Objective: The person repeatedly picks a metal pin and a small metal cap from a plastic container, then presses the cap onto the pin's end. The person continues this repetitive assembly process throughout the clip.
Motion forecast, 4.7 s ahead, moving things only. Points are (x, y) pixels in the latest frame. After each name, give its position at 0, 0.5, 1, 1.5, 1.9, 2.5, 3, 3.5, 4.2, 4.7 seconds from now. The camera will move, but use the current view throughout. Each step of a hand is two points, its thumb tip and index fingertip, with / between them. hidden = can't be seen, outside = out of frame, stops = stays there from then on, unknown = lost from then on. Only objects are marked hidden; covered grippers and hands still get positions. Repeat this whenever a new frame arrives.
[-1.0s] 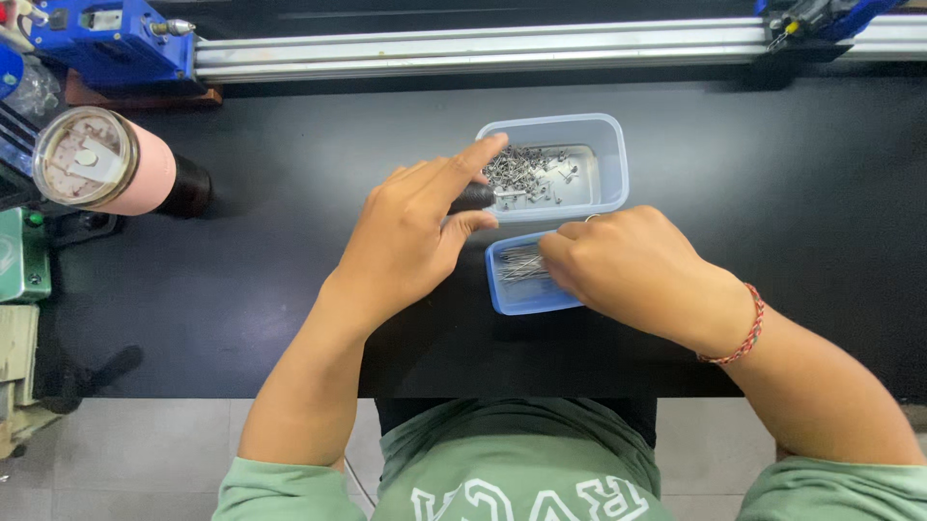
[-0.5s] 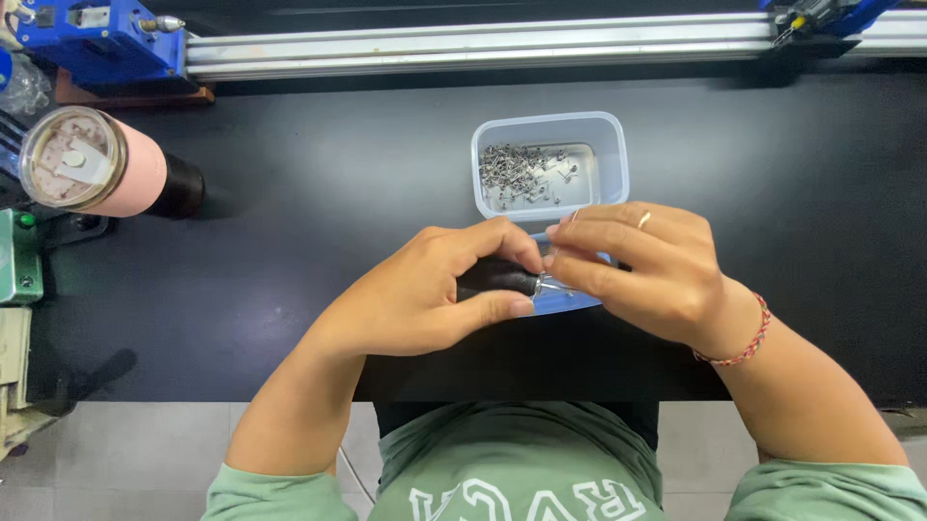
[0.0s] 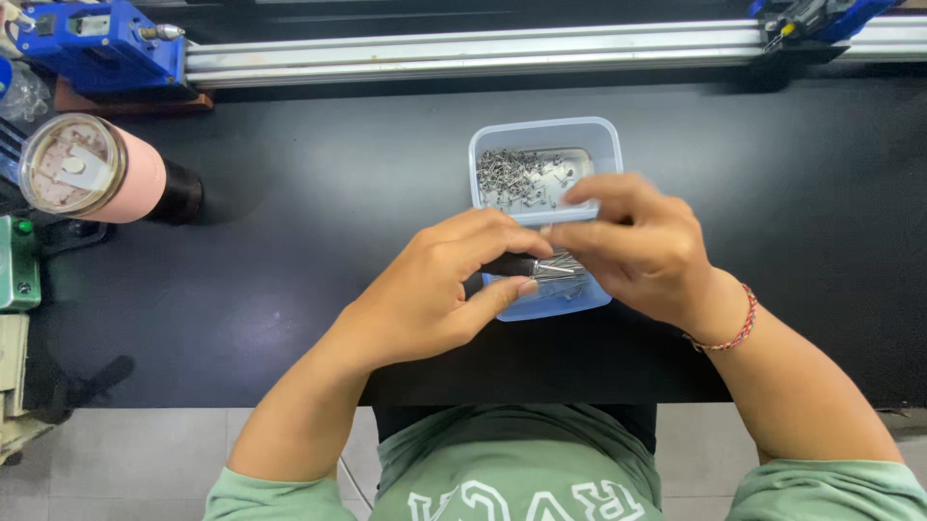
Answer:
black-handled tool with thin metal rod: (513, 265) (508, 227) (536, 202) (542, 217) (534, 215) (530, 218) (535, 223) (531, 221) (481, 177) (485, 207)
thin metal pin: (537, 263) (522, 224) (552, 181) (557, 243) (553, 187) (552, 235) (555, 229) (546, 222) hidden hidden
left hand: (531, 284)/(549, 257) (502, 235)/(522, 211) (535, 218)/(561, 177) (535, 207)/(569, 176) (515, 213)/(553, 156) (526, 223)/(552, 148) (527, 225)/(563, 152) (478, 205)/(557, 156) (489, 196)/(502, 131) (491, 226)/(516, 185)
right hand: (566, 232)/(555, 237) (590, 230)/(581, 202) (604, 213)/(593, 193) (606, 169)/(595, 274) (588, 232)/(597, 185) (607, 188)/(607, 285) (609, 193)/(587, 282) (559, 250)/(568, 207) (571, 272)/(570, 283) (564, 265)/(570, 265)

